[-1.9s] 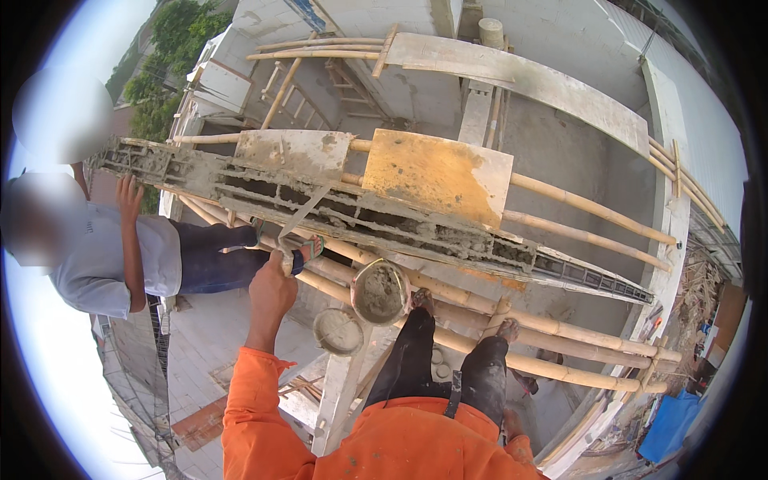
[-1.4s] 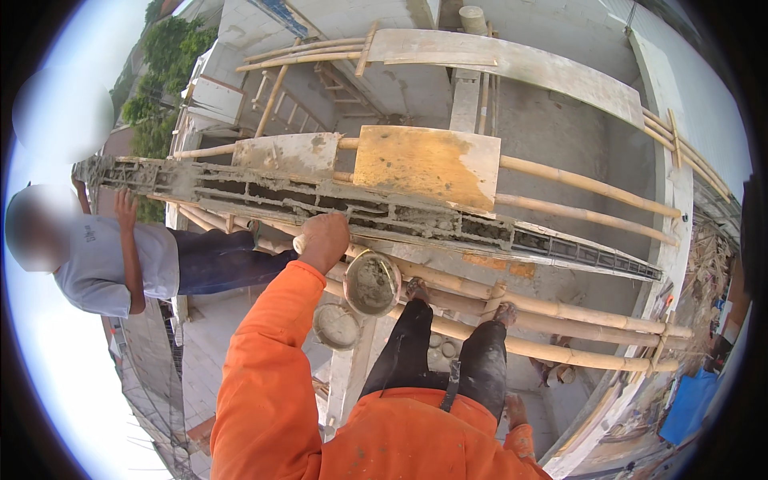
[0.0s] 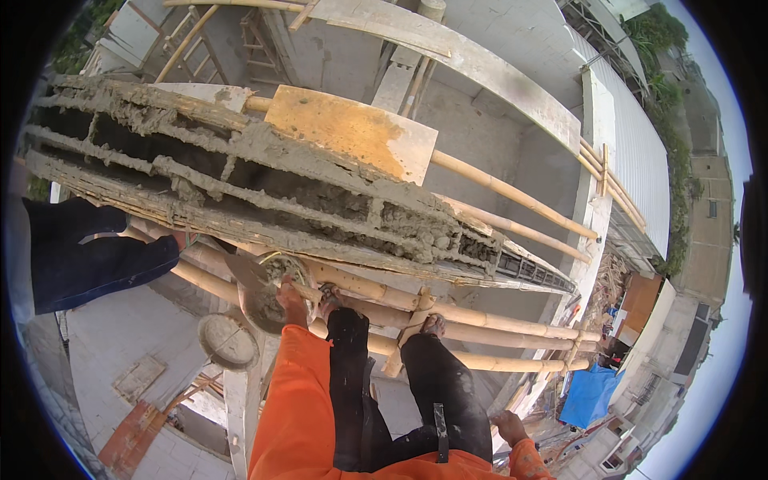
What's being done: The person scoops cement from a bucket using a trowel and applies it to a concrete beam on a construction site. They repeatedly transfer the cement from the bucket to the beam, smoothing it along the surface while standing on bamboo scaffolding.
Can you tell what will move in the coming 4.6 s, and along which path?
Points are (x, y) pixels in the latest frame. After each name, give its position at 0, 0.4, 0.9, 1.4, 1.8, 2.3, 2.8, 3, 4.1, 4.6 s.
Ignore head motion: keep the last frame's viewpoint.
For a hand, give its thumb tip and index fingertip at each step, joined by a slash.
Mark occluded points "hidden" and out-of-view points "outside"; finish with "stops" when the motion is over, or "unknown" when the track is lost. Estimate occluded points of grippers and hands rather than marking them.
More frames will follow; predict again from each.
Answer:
steel trowel with wooden handle: (259, 278) (243, 291) (242, 317) (326, 378) (454, 373) (510, 322) (394, 347) (445, 251) (452, 233) (436, 234)
cement bucket with yellow handle: (281, 294) (270, 289) (286, 295) (403, 363) (482, 386) (502, 369) (502, 345) (513, 345) (527, 394) (560, 356)
left hand: (285, 276)/(286, 274) (271, 289)/(273, 285) (279, 316)/(280, 315) (379, 399)/(381, 400) (475, 413)/(474, 411) (498, 380)/(484, 356) (402, 372)/(382, 356) (425, 304)/(418, 284) (443, 251)/(442, 231) (431, 253)/(431, 230)
right hand: (489, 421)/(492, 415) (479, 408)/(481, 406) (490, 375)/(489, 374) (429, 391)/(430, 374) (477, 390)/(435, 395) (503, 350)/(487, 362) (517, 349)/(513, 362) (527, 360)/(521, 373) (534, 417)/(531, 416) (557, 380)/(553, 383)

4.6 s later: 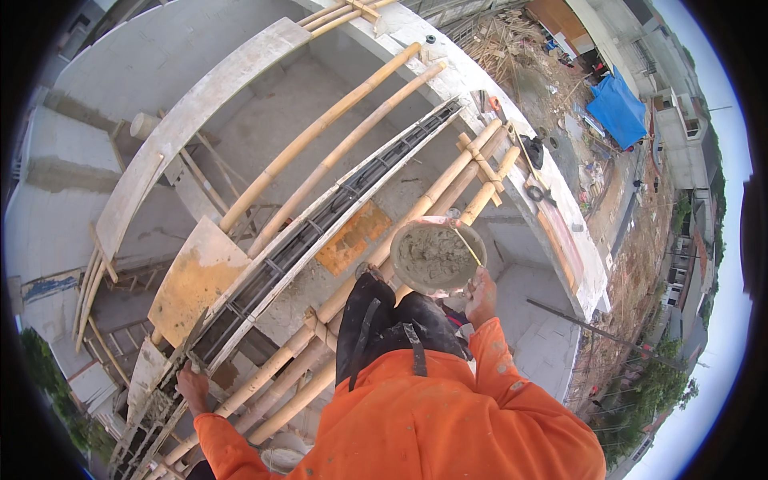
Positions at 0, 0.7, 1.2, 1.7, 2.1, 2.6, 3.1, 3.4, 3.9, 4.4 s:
steel trowel with wooden handle: (192, 358) (254, 375) (348, 295) (356, 257) (383, 250) (377, 267) (359, 327) (368, 313) (404, 347) (448, 362)
cement bucket with yellow handle: (437, 256) (389, 240) (394, 234) (400, 231) (395, 231) (386, 249) (356, 303) (353, 296) (352, 297) (350, 319)
left hand: (201, 370)/(189, 360) (276, 385)/(258, 384) (389, 300)/(380, 296) (393, 268)/(387, 266) (416, 253)/(399, 252) (416, 264)/(411, 266) (386, 305)/(382, 307) (386, 294)/(381, 297) (419, 322)/(416, 327) (458, 337)/(456, 342)
right hand: (480, 268)/(478, 278) (419, 237)/(428, 243) (414, 269)/(414, 267) (433, 267)/(433, 259) (442, 258)/(433, 254) (436, 260)/(429, 258) (398, 301)/(393, 294) (392, 287)/(386, 285) (356, 293)/(354, 289) (375, 318)/(372, 310)

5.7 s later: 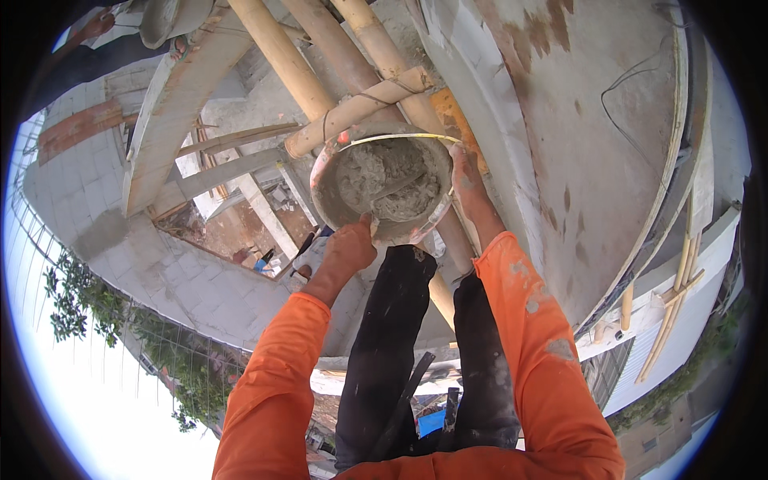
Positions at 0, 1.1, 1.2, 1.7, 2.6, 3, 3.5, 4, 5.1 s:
steel trowel with wooden handle: (382, 196) (397, 213) (393, 217) (388, 217) (391, 273) hidden hidden outside (356, 211)
cement bucket with yellow handle: (386, 182) (362, 183) (362, 186) (370, 201) (370, 201) (370, 201) (370, 201) (370, 201) (355, 180)
left hand: (360, 243)/(360, 218) (401, 226)/(395, 216) (400, 230)/(393, 217) (384, 254)/(377, 234) (396, 366)/(388, 341) unknown
right hand: (455, 144)/(460, 151) (397, 194)/(417, 172) (407, 183)/(421, 169) (448, 215)/(463, 193) (518, 395)/(517, 391) (506, 414)/(510, 406) (502, 408)/(504, 399) (523, 403)/(518, 397) (411, 160)/(418, 163)

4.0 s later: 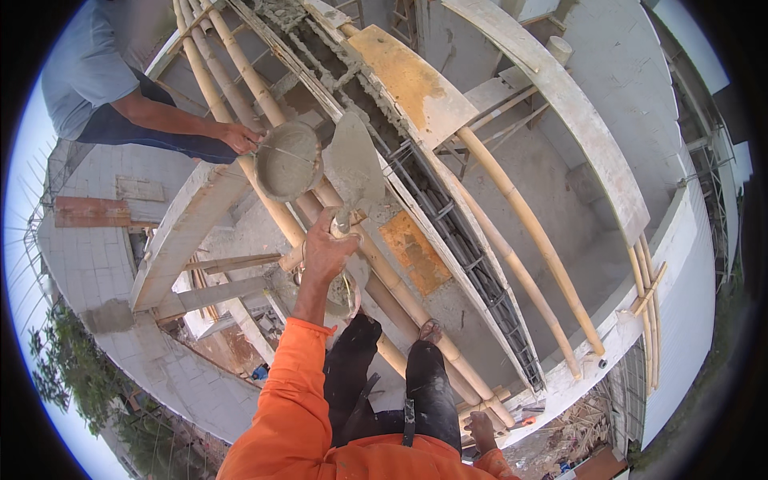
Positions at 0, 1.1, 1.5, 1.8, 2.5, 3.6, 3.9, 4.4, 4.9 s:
steel trowel with wooden handle: (353, 182) (327, 305) (333, 301) (338, 300) (339, 306) (352, 227) (372, 117) (345, 182) (370, 131)
left hand: (356, 237)/(350, 216) (326, 312)/(323, 312) (332, 309)/(331, 305) (338, 309)/(335, 301) (340, 318)/(335, 310) (345, 294)/(338, 281) (393, 173)/(400, 160) (361, 202)/(353, 191) (388, 172)/(387, 170)
right hand: (474, 416)/(469, 414) (349, 264)/(356, 267) (351, 259)/(354, 262) (352, 260)/(355, 264) (347, 274)/(354, 264) (485, 418)/(487, 414) (495, 438)/(494, 433) (482, 425)/(475, 424) (473, 433)/(471, 427)

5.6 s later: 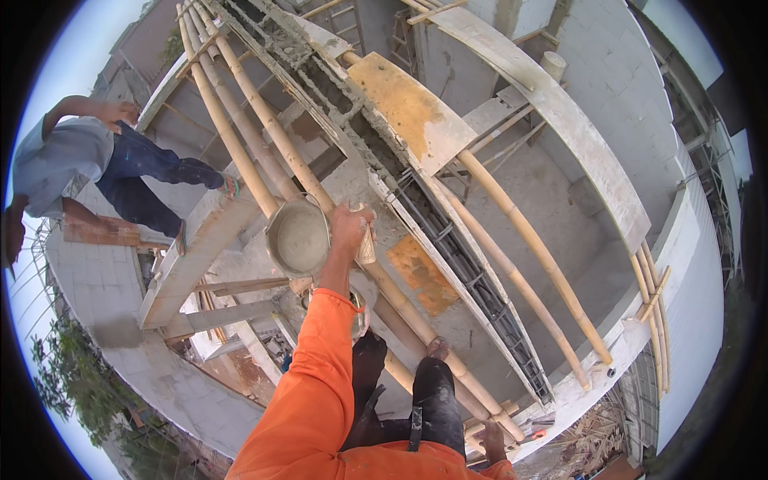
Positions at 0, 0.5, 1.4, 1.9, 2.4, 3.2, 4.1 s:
steel trowel with wooden handle: (355, 192) (370, 201) (351, 314) (318, 319) (348, 321) (353, 322) (375, 218)
left hand: (371, 212)/(364, 202) (358, 222)/(363, 216) (349, 328)/(345, 331) (311, 330)/(309, 331) (352, 331)/(350, 323) (348, 344)/(344, 338) (379, 265)/(375, 248)
right hand: (487, 424)/(481, 424) (482, 421)/(477, 419) (379, 316)/(385, 298) (366, 297)/(369, 293) (363, 294)/(368, 294) (391, 314)/(390, 303) (475, 421)/(478, 414)

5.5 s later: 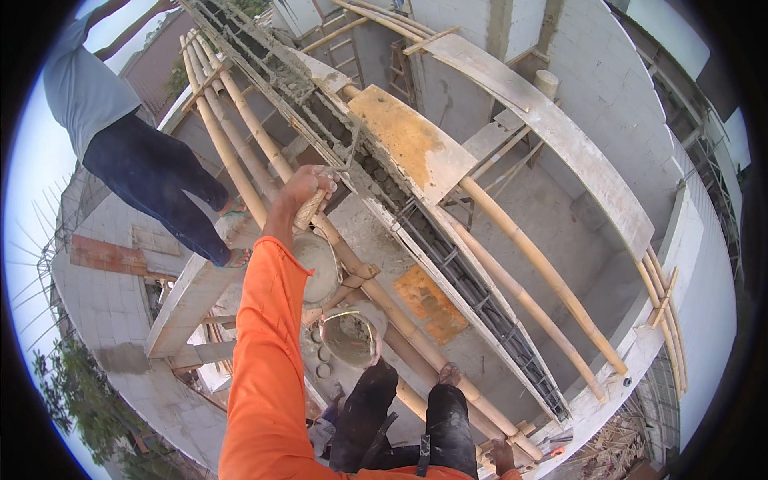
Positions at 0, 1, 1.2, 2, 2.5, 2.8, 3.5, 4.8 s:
steel trowel with wooden handle: (346, 166) (371, 203) (376, 206) (319, 426) (347, 466) (334, 395) (378, 374) (445, 392)
cement bucket with yellow handle: (353, 336) (353, 336) (353, 336) (353, 336) (351, 332) (373, 350) (420, 395) (480, 391)
left hand: (334, 187)/(339, 181) (382, 236)/(379, 228) (384, 233)/(378, 227) (331, 448)/(321, 449) outside (328, 428)/(322, 416) (363, 398)/(359, 392) (411, 428)/(408, 412)
right hand: (490, 445)/(490, 441) (486, 429)/(482, 428) (484, 424)/(480, 432) (390, 371)/(407, 356) (371, 341)/(376, 334) (385, 362)/(392, 354) (446, 414)/(452, 409) (500, 421)/(516, 399)

